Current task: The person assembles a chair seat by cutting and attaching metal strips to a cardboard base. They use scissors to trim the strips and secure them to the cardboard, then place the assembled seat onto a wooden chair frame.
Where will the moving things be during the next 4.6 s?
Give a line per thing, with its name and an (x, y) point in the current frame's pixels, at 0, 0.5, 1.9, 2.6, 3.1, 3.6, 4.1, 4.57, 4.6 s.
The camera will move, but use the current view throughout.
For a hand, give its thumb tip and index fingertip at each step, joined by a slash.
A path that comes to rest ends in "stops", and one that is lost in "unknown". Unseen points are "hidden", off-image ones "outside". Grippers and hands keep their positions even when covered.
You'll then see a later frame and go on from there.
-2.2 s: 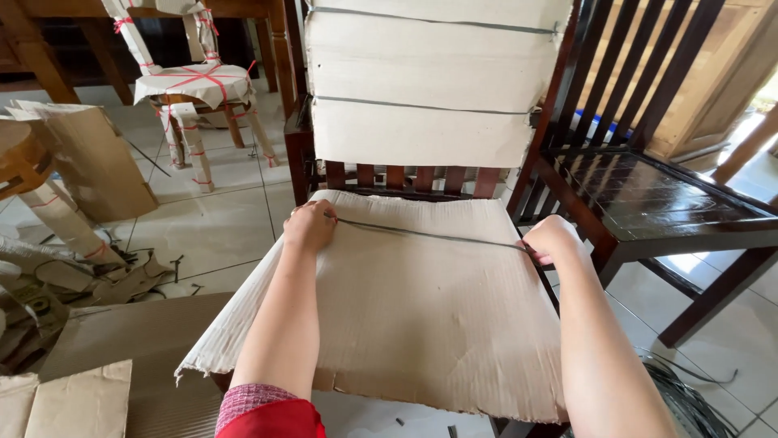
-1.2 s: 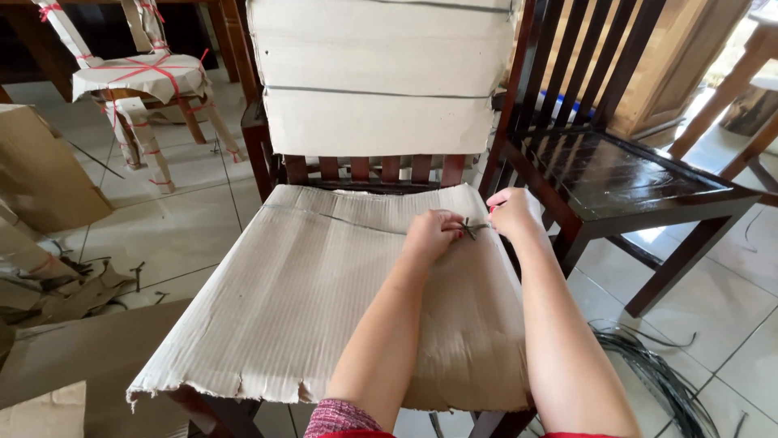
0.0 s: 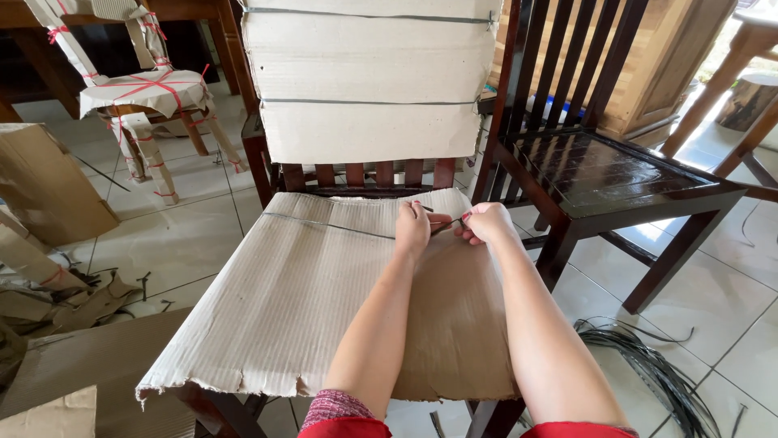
dark grey tying strap: (368, 232) (366, 232) (377, 222) stops
left hand: (432, 199)/(438, 207) (447, 225)/(433, 199) (460, 226)/(463, 223) (455, 225)/(449, 222) (460, 224)/(457, 222) (450, 221)/(447, 224) (461, 223)/(457, 224) stops

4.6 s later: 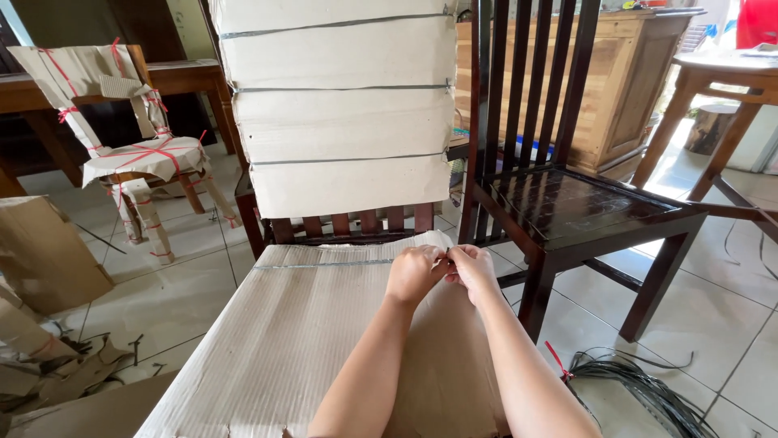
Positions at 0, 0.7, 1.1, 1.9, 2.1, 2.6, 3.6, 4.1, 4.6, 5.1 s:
dark grey tying strap: (359, 262) (357, 263) (358, 272) (358, 262) (361, 263) (361, 268) (359, 269) (346, 274) (369, 270) (367, 272)
left hand: (445, 263)/(440, 260) (435, 262)/(432, 261) (436, 269)/(438, 255) (414, 261)/(417, 261) (407, 259)/(409, 259) (408, 261)/(408, 261) (343, 253)/(312, 246) (297, 267)/(252, 278) (343, 276)/(352, 269) (453, 268)/(451, 263)
right hand: (448, 254)/(446, 256) (452, 258)/(447, 258) (447, 261)/(444, 253) (464, 261)/(459, 258) (483, 267)/(480, 263) (442, 258)/(439, 254) (428, 273)/(427, 273) (430, 278)/(428, 282) (445, 256)/(450, 253) (453, 256)/(453, 255)

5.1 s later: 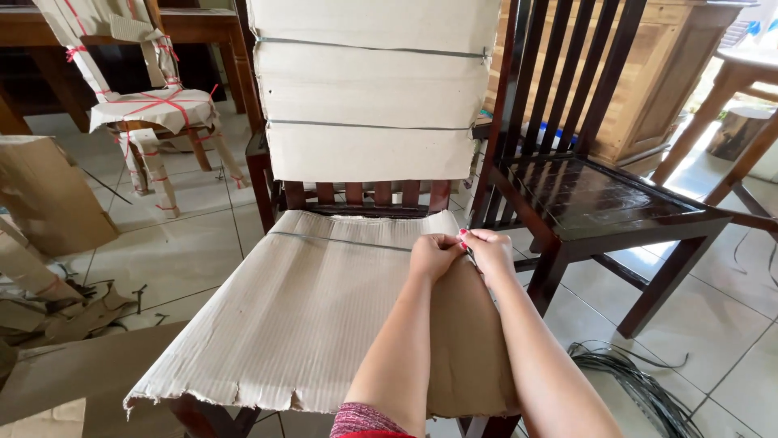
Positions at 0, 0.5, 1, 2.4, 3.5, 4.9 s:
dark grey tying strap: (374, 245) (369, 244) (364, 237) (362, 241) (367, 240) (356, 240)
left hand: (463, 249)/(462, 244) (450, 242)/(443, 247) (437, 243)/(440, 235) (454, 247)/(453, 246) (448, 247)/(439, 228) (433, 253)/(430, 255)

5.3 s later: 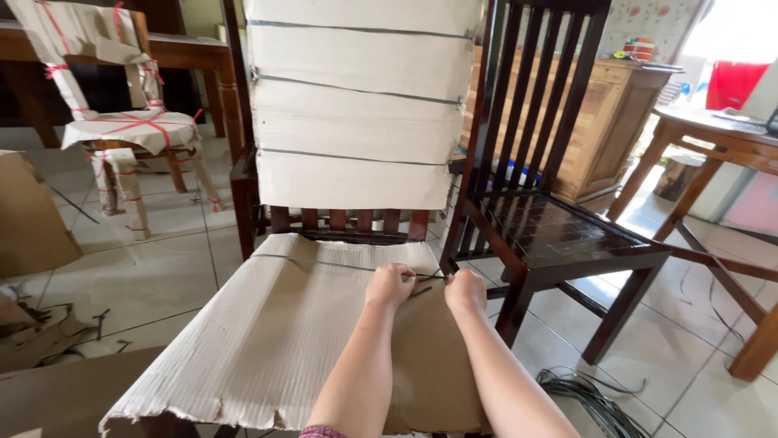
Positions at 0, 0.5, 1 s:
left hand: (411, 282)/(413, 280) (296, 265)/(263, 261) (277, 276)/(248, 270)

